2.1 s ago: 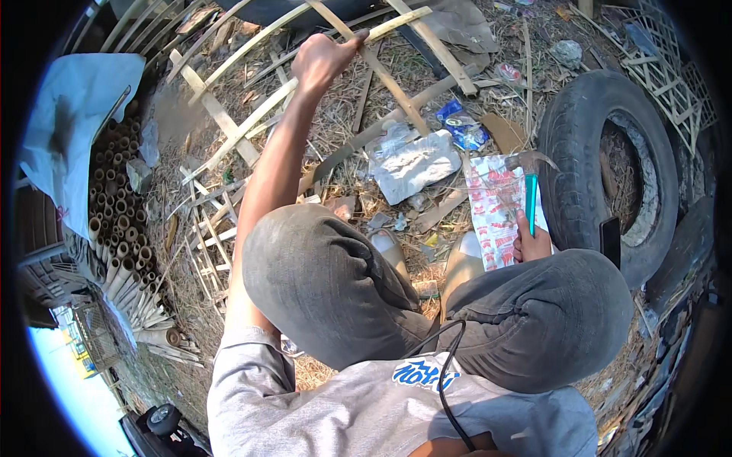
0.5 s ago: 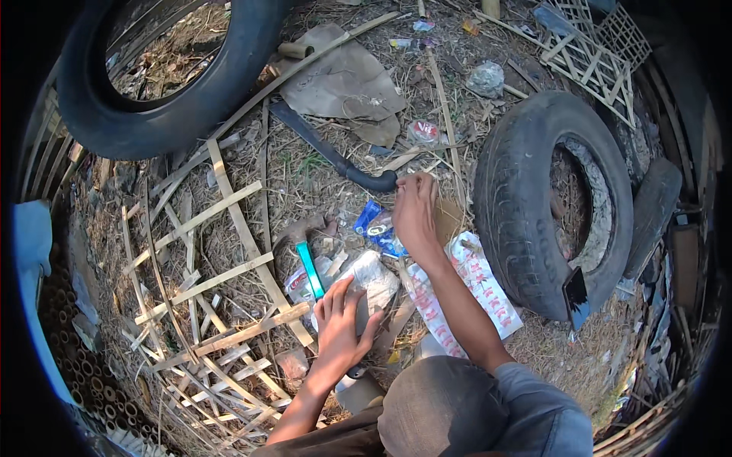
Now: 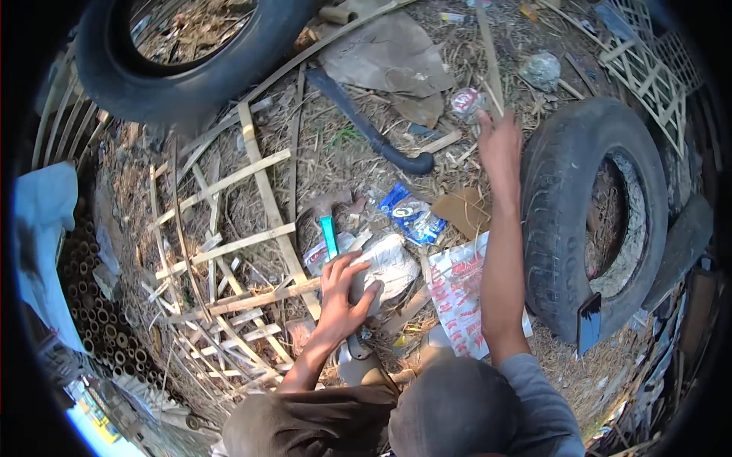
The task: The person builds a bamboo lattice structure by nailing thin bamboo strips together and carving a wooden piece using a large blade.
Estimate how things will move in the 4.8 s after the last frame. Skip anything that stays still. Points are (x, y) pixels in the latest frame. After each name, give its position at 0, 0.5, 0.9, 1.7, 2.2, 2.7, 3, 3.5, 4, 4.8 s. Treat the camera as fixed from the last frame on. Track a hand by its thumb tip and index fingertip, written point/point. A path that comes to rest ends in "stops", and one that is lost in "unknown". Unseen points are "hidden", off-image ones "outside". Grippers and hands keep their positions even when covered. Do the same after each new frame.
hammer with teal and black handle: (337, 268) (348, 278) stops
partly built bamboo lattice: (229, 228) (228, 235) (203, 277) (194, 261) (177, 291) (158, 255) (149, 264) (306, 259) (316, 261) (322, 253)
long bamboo strip: (493, 74) (528, 96) (405, 226) (356, 234) (307, 228) (251, 202) (232, 187) (368, 199) (396, 201) (392, 211)
left hand: (379, 282)/(368, 261) (208, 258)/(192, 266) (183, 300)/(199, 316) (159, 303)/(181, 323) (164, 307)/(184, 314) (158, 287)/(184, 299) (151, 292)/(175, 308) (285, 254)/(304, 275) (298, 265)/(312, 287) (365, 320)/(374, 338)
right hand: (498, 118)/(506, 122) (520, 159)/(523, 158) (378, 291)/(375, 280) (364, 318)/(367, 314) (297, 293)/(298, 291) (242, 258)/(252, 247) (222, 279)/(234, 264) (362, 250)/(371, 252) (387, 246)/(394, 250) (385, 238)/(394, 254)

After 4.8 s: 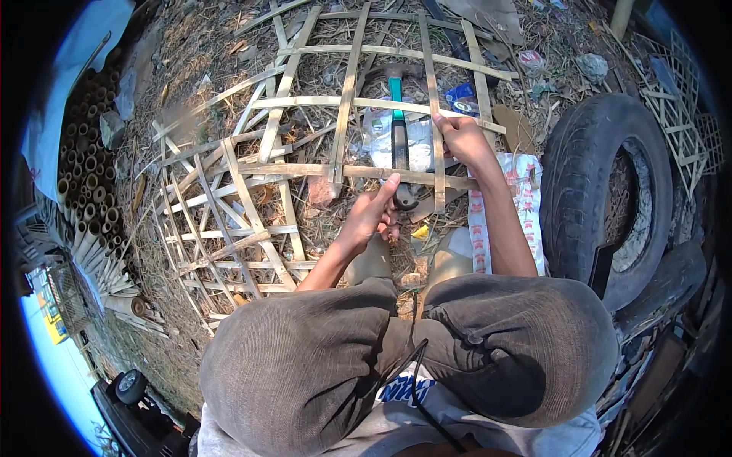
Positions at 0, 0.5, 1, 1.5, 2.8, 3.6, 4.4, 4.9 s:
hammer with teal and black handle: (398, 126) (398, 126) (319, 163) (281, 224) (203, 290) (225, 195) (281, 212) (291, 209)
partly built bamboo lattice: (377, 97) (381, 80) (384, 56) (383, 68) (400, 72) stops
long bamboo strip: (435, 109) (435, 100) (454, 72) (446, 85) (434, 87) (436, 102) (448, 85) (428, 133)
left hand: (396, 178)/(395, 210) (403, 172)/(402, 204) (252, 215)/(253, 256) (176, 300)/(182, 342) (138, 313)/(147, 332) (237, 126)/(230, 152) (342, 203)/(323, 190) (437, 225)/(439, 185)
right hand: (432, 114)/(433, 136) (434, 109)/(429, 144) (454, 72)/(456, 112) (448, 90)/(452, 125) (426, 108)/(440, 105) (440, 141)/(451, 143) (452, 135)/(443, 144) (438, 164)/(416, 172)

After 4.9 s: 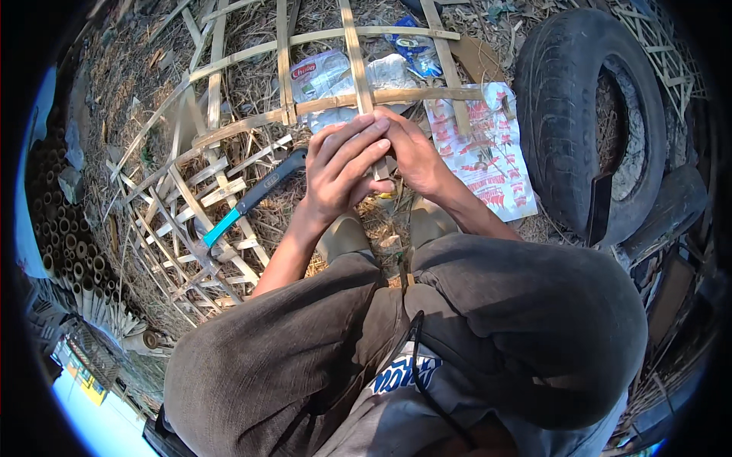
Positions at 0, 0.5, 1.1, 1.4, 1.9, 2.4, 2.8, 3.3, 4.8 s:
long bamboo strip: (361, 86) (204, 73) (164, 3) (254, 2) (226, 32) (106, 178) (173, 221) (165, 245) hidden
machete with black handle: outside outside outside outside outside (407, 56) (431, 101) (464, 18) (402, 199)
left hand: (397, 190)/(387, 143) (80, 358)/(65, 251) (230, 158)/outside (363, 86)/(304, 6) (343, 95)/(181, 61) unknown
right hand: (383, 119)/(361, 133) (433, 7)/(434, 1) outside outside outside (463, 155)/(447, 147) (404, 136)/(420, 150) (455, 47)/(469, 61) (412, 263)/(404, 317)

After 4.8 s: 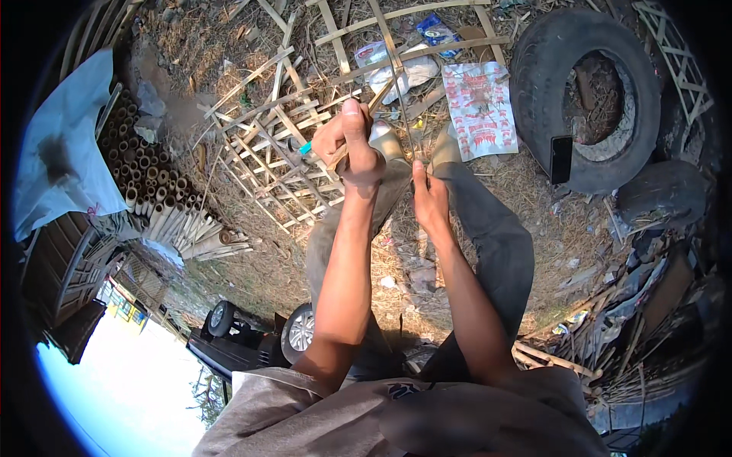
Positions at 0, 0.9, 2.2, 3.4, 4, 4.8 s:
long bamboo strip: (368, 112) (337, 109) hidden (314, 119) (320, 149) (337, 157)
machete with black handle: (409, 137) (391, 133) (394, 177) (396, 123) (383, 153) (374, 164)
left hand: (348, 104)/(367, 129) (312, 92)/(327, 113) (339, 54)/(352, 89) (264, 110)/(279, 136) (291, 130)/(306, 142) (279, 136)/(301, 145)
right hand: (414, 161)/(413, 188) (395, 144)/(400, 176) (407, 113)/(417, 130) (409, 122)/(416, 154) (411, 107)/(413, 129) (417, 127)/(410, 140)

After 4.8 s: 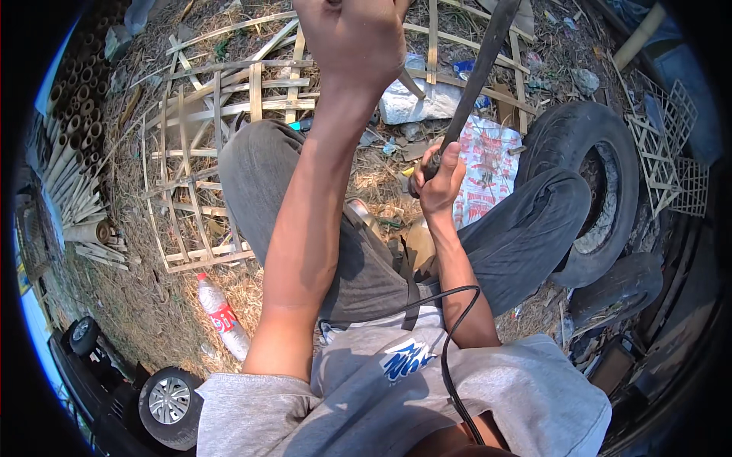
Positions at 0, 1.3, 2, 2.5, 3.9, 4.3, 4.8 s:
long bamboo strip: (391, 63) (404, 42) (381, 61) (376, 54) (398, 60) (395, 56) (385, 51)
machete with black handle: (467, 103) (486, 122) (430, 136) (434, 122) (430, 132) (490, 135) (440, 120)
left hand: outside outside/(402, 40) outside/(359, 39) outside/(355, 26) outside/(341, 31) outside/(347, 24) outside/(337, 14)
right hand: (451, 143)/(420, 166) (482, 149)/(440, 164) (433, 148)/(413, 184) (438, 133)/(420, 171) (432, 142)/(408, 174) (482, 145)/(442, 172) (439, 135)/(420, 177)

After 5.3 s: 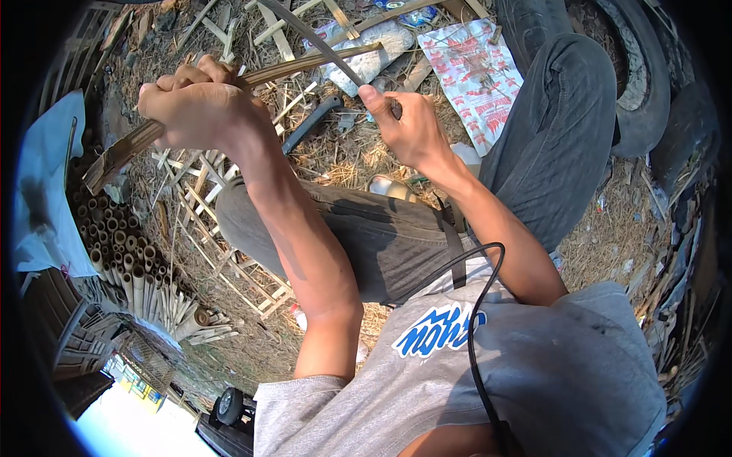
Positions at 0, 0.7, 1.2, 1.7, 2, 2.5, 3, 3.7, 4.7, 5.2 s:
long bamboo strip: (246, 80) (249, 78) (256, 69) (242, 61) (249, 52) (267, 43) (252, 52) (251, 46) (253, 104) (207, 101)
machete with black handle: (345, 71) (376, 66) (397, 78) (388, 56) (365, 60) (400, 83) (408, 78) (415, 86) (373, 44) (380, 72)
left hand: (169, 71)/(181, 98) (186, 64)/(185, 86) (158, 74)/(187, 78) (196, 25)/(190, 48) (184, 23)/(194, 39) (204, 6)/(205, 31) (211, 18)/(205, 43) outside/(218, 38) (146, 65)/(193, 86) (146, 70)/(188, 92)
right hand: (370, 87)/(396, 128) (388, 94)/(398, 129) (401, 97)/(407, 136) (395, 78)/(407, 125) (381, 83)/(397, 122) (407, 99)/(411, 144) (418, 99)/(444, 131) (430, 83)/(438, 125) (386, 56)/(389, 107) (392, 96)/(411, 134)

